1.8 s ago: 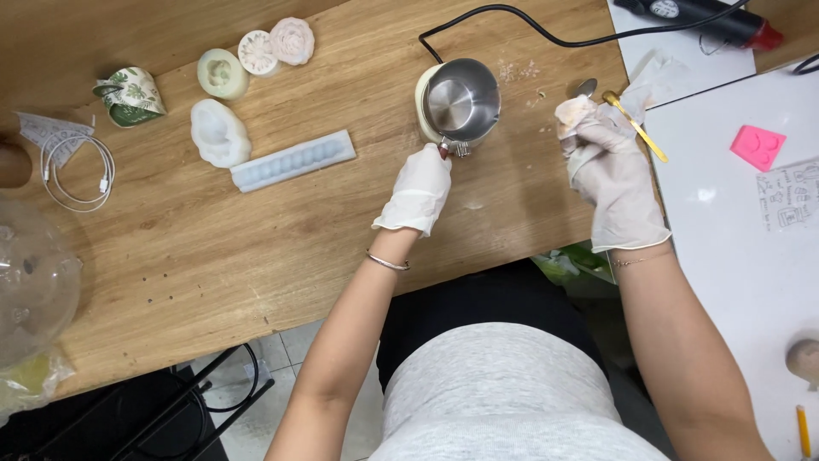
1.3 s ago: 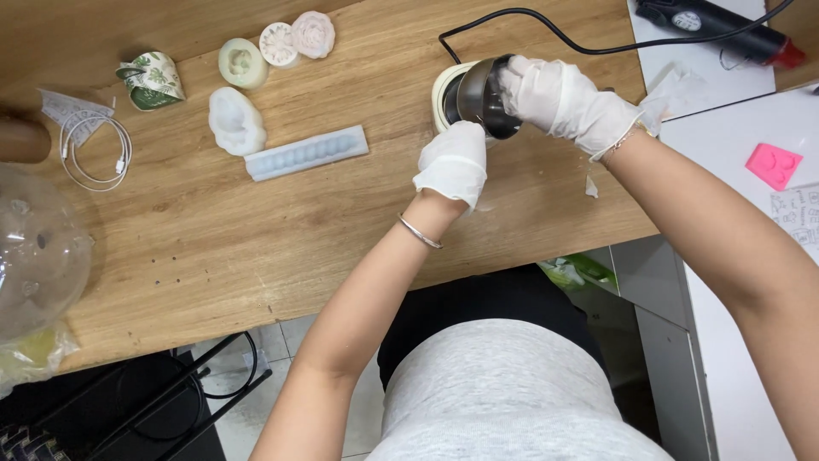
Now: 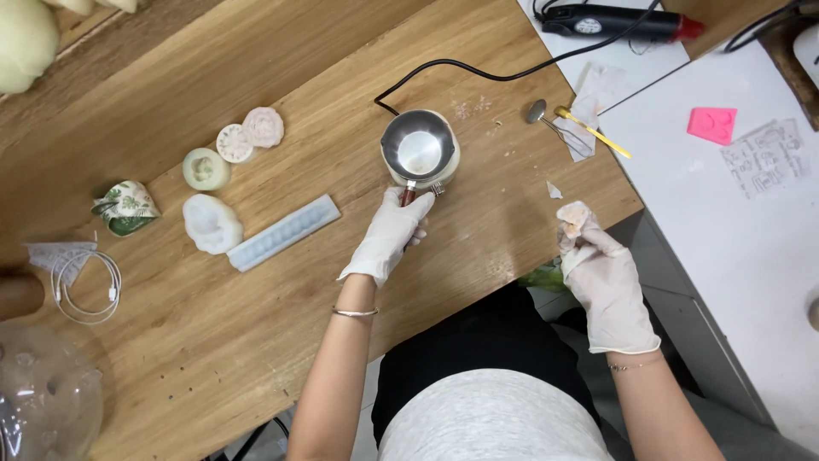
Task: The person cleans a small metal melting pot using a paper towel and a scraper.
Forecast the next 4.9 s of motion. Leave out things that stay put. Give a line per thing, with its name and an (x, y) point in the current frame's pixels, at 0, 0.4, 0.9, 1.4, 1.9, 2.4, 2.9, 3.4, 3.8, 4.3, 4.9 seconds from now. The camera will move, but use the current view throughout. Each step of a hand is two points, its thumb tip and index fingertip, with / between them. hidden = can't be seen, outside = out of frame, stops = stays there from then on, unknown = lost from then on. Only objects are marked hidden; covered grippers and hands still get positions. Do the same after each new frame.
small crumpled orange-stained tissue wad: (573, 218) (616, 314) (599, 311) hidden hidden hidden hidden hidden hidden hidden hidden
left hand: (432, 196)/(415, 193) (461, 289)/(437, 250) (509, 321)/(501, 285) (482, 352)/(465, 331) (471, 381)/(439, 361) outside outside outside outside outside outside
right hand: (586, 230)/(579, 208) (624, 325)/(625, 308) (600, 306)/(600, 306) (564, 285)/(563, 283) (520, 310)/(510, 307) outside outside outside outside outside outside

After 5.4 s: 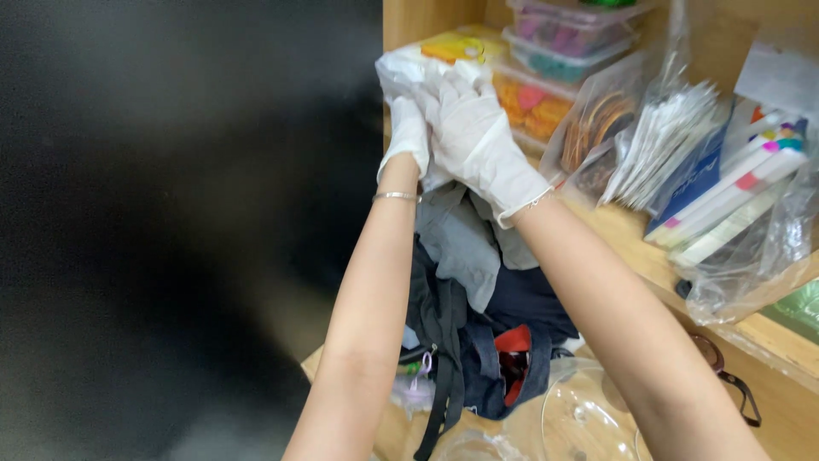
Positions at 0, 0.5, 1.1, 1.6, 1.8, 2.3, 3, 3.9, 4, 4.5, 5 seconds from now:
white paper towel sheet: hidden (405, 143) (533, 437) outside outside hidden hidden outside outside outside hidden
left hand: (407, 83)/(422, 76) (403, 169)/(405, 174) outside/(529, 427) outside outside unknown
right hand: (426, 131)/(417, 84) (440, 159)/(425, 108) outside/(628, 365) outside unknown

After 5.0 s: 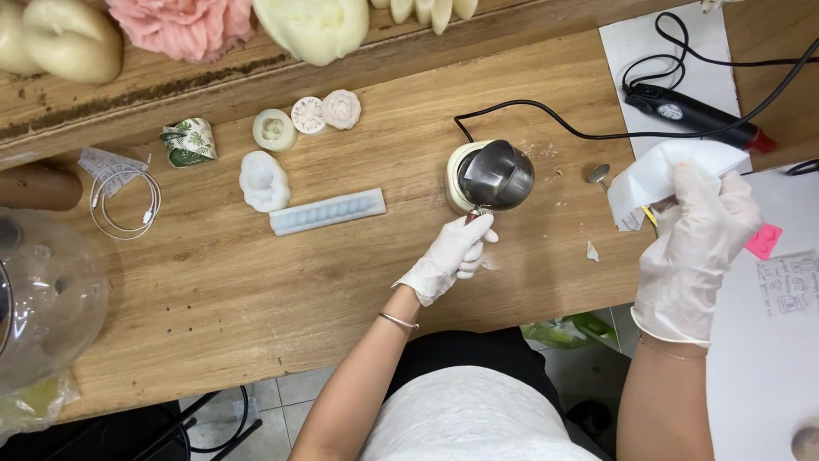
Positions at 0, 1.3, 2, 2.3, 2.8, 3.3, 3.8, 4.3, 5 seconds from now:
white paper towel sheet: (665, 172) (619, 191) (614, 190) (612, 189) (609, 191) (547, 188) (493, 186) (504, 201) (595, 212)
left hand: (488, 216)/(488, 239) (472, 235)/(470, 249) (472, 235)/(469, 250) (472, 234)/(468, 251) (475, 232)/(471, 251) (494, 223)/(490, 229) (482, 231)/(471, 229) (470, 229)/(467, 228) (462, 215)/(451, 219)
right hand: (681, 167)/(686, 154) (636, 185)/(636, 173) (632, 187)/(628, 179) (631, 186)/(628, 178) (628, 188)/(625, 180) (532, 188)/(540, 186) (459, 202)/(473, 187) (494, 233)/(496, 224) (640, 219)/(631, 198)

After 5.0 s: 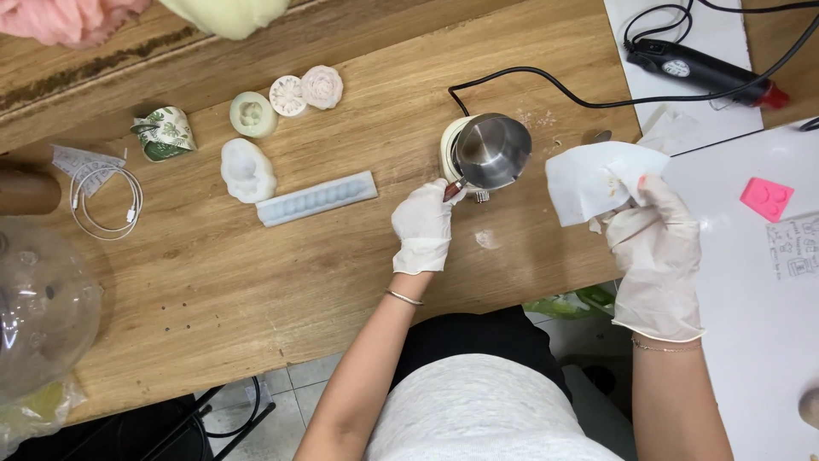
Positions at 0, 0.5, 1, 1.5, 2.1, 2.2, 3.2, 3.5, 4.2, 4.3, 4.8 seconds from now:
small steel melting pot with wooden handle: (491, 151) (490, 150) (479, 149) (483, 148) (474, 138) (470, 136) (484, 129) stops
white paper towel sheet: (599, 179) (602, 186) (509, 165) (488, 170) (580, 162) (586, 161) (561, 166) (557, 170) (560, 177) (560, 179) (556, 185)
left hand: (455, 191)/(444, 196) (475, 199)/(433, 202) (462, 196)/(450, 202) (463, 198)/(450, 200) (460, 190)/(454, 201) (455, 188)/(450, 200) (449, 172)/(450, 156) (449, 172)/(447, 156) (456, 166)/(457, 144) stops
right hand: (649, 185)/(640, 161) (625, 198)/(633, 159) (511, 193)/(497, 178) (474, 190)/(466, 185) (606, 185)/(596, 144) (625, 179)/(610, 141) (566, 176)/(567, 162) (563, 178)/(564, 167) (568, 184)/(571, 176) (569, 185)/(572, 177) (562, 191)/(563, 181)

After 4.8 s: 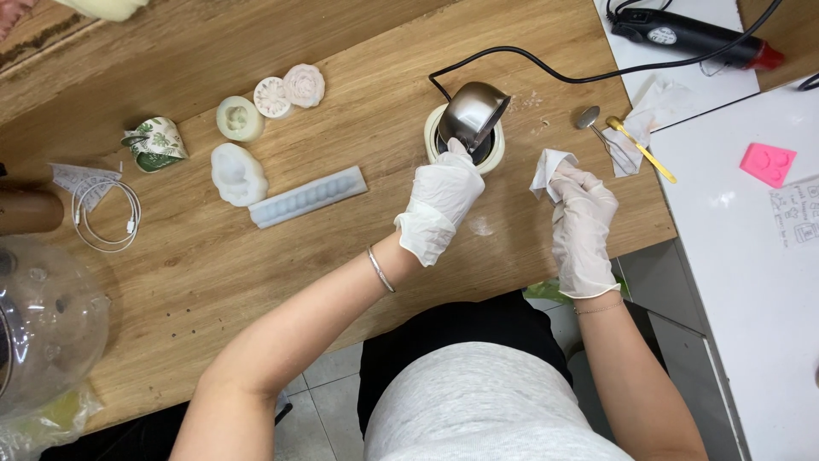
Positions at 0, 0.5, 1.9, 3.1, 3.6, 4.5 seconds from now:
small steel melting pot with wooden handle: (472, 117) (472, 118) (444, 52) (462, 118) (463, 127) (328, 185)
white paper towel sheet: (550, 172) (552, 172) (484, 59) (480, 103) (465, 146) (462, 211)
left hand: (449, 156)/(445, 143) (448, 158)/(447, 138) (426, 111)/(414, 78) (435, 171)/(429, 157) (443, 182)/(433, 165) (323, 241)/(317, 229)
right hand: (557, 178)/(558, 167) (558, 178)/(560, 169) (483, 52)/(492, 46) (482, 133)/(476, 115) (462, 157)/(455, 143) (457, 171)/(455, 177)

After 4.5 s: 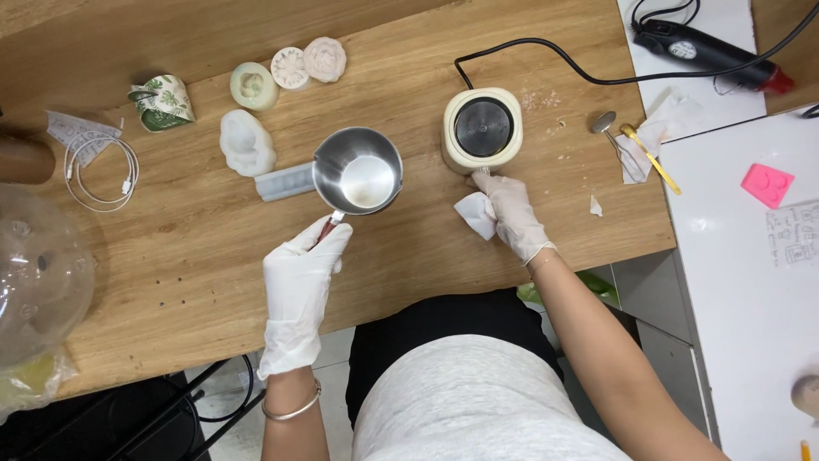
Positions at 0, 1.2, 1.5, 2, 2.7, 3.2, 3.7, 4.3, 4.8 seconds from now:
small steel melting pot with wooden handle: (357, 172) (431, 225) (448, 196) (480, 139) (485, 144) (483, 145) (477, 140) (489, 151) (488, 136)
white paper towel sheet: (476, 214) (433, 211) (452, 211) (637, 177) (626, 197) (610, 200) (607, 206) (609, 207) (495, 164)
left hand: (347, 228)/(340, 216) (409, 246)/(398, 244) (420, 220)/(407, 223) (451, 147)/(434, 161) (449, 146)/(429, 164) (445, 129)/(414, 136) (462, 106)/(451, 75) (485, 106)/(480, 111) (449, 126)/(443, 128)
right hand: (476, 174)/(473, 180) (446, 223)/(435, 208) (453, 215)/(444, 215) (630, 200)/(631, 182) (611, 222)/(619, 212) (598, 224)/(608, 219) (595, 228)/(604, 224) (599, 228)/(606, 223) (507, 176)/(500, 162)

